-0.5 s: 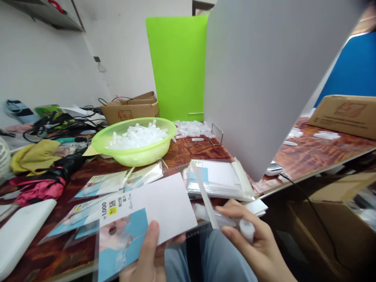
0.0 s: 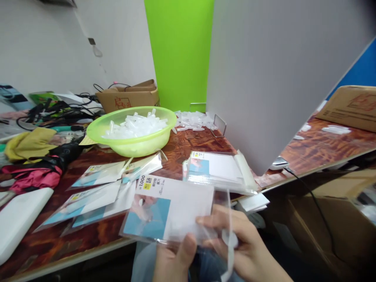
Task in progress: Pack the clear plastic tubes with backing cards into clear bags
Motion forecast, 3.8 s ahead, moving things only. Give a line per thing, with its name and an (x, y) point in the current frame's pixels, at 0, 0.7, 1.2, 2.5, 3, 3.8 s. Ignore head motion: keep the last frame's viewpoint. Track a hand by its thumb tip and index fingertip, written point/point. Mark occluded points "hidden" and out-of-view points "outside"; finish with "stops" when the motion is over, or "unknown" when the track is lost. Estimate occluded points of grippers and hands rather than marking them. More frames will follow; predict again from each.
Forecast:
clear bag with backing card: (173, 211) (164, 212) (162, 181) stops
clear bag with backing card: (216, 167) (216, 167) (216, 167) (207, 181) (215, 191) (206, 198)
clear plastic tube: (191, 228) (165, 224) (161, 182) stops
clear plastic tube: (230, 238) (198, 223) (253, 226) (238, 226) (236, 230) (208, 215)
clear plastic tube: hidden hidden (263, 237) (248, 248) (252, 254) (226, 226)
left hand: (189, 227)/(180, 202) (175, 217)/(175, 202) (184, 178)/(186, 183) (211, 199)/(199, 189) (227, 217)/(209, 190) (208, 225)/(192, 199)
right hand: (205, 239)/(198, 222) (179, 233)/(168, 223) (245, 219)/(240, 201) (233, 229)/(232, 220) (228, 237)/(230, 229) (201, 219)/(200, 212)

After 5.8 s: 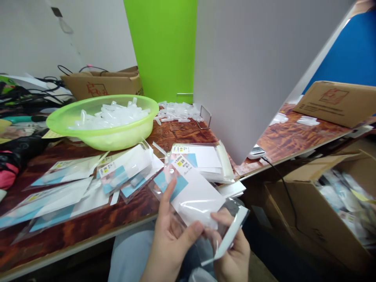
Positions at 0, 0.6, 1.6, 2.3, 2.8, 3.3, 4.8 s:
clear bag with backing card: (193, 196) (120, 167) stops
clear bag with backing card: (200, 157) (200, 157) (175, 184) (178, 161) (180, 144) (191, 147) (149, 170)
clear plastic tube: (203, 219) hidden (110, 179) (110, 179) (110, 179) hidden hidden
clear plastic tube: hidden hidden hidden hidden (202, 86) hidden (197, 190)
left hand: (197, 217)/(171, 179) (144, 181)/(110, 163) (160, 190)/(170, 185) unknown
right hand: (207, 230)/(209, 217) (199, 195)/(193, 181) (176, 113)/(179, 111) (173, 120)/(175, 118) (193, 88)/(193, 82) (205, 191)/(190, 174) (203, 197)/(197, 188)

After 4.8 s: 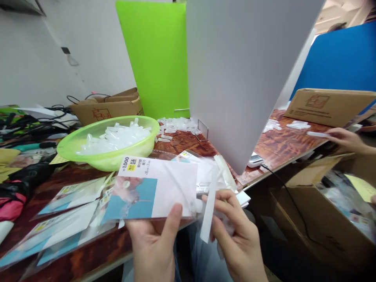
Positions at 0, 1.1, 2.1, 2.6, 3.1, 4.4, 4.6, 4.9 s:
clear bag with backing card: (157, 190) (160, 204) (138, 202) (65, 217) (64, 213) stops
clear bag with backing card: (194, 161) (194, 161) (194, 161) (194, 171) (147, 198) (167, 190) (174, 190) (178, 194)
clear plastic tube: (203, 205) (159, 220) (141, 213) hidden hidden hidden hidden hidden
clear plastic tube: hidden hidden hidden hidden (231, 240) (196, 212) (186, 210) (180, 210)
left hand: (181, 202)/(136, 182) (157, 222)/(165, 211) (126, 201)/(121, 188) (93, 211)/(93, 210) (156, 206)/(128, 191) (190, 203)/(162, 185) (171, 203)/(165, 187) (186, 206)/(172, 189)
right hand: (209, 212)/(203, 203) (174, 232)/(168, 223) (188, 211)/(177, 209) (210, 196)/(202, 187) (224, 224)/(242, 207) (202, 218)/(203, 205) (195, 220)/(195, 213) (192, 217)/(185, 205)

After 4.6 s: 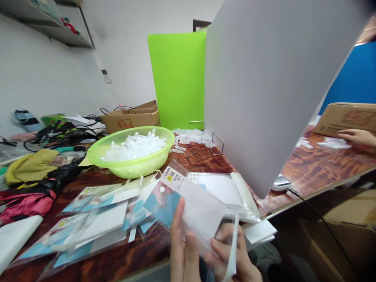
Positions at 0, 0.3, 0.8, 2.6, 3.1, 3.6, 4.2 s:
clear bag with backing card: (188, 208) (191, 213) (184, 210) (108, 187) stops
clear bag with backing card: (220, 188) (220, 188) (220, 188) hidden hidden (140, 227) (159, 246)
clear plastic tube: (201, 235) (194, 232) (169, 219) hidden hidden hidden hidden
clear plastic tube: hidden hidden hidden hidden hidden (205, 204) (215, 238)
left hand: (186, 225)/(178, 202) (201, 230)/(186, 207) (191, 231)/(191, 211) unknown
right hand: (211, 249)/(212, 241) (207, 244)/(200, 228) (195, 234)/(185, 223) (172, 151)/(174, 147) (166, 143)/(169, 140) (193, 209)/(191, 208) (226, 245)/(227, 234)

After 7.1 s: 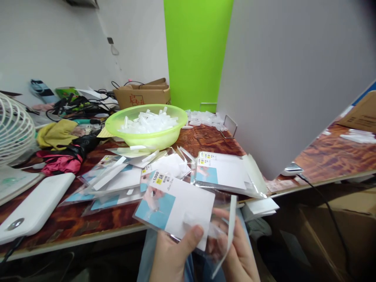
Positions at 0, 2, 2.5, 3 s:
clear bag with backing card: (179, 209) (161, 165) stops
clear bag with backing card: (223, 170) hidden hidden (137, 219)
clear plastic tube: (200, 224) (168, 190) hidden hidden
clear plastic tube: hidden hidden (194, 130) (176, 229)

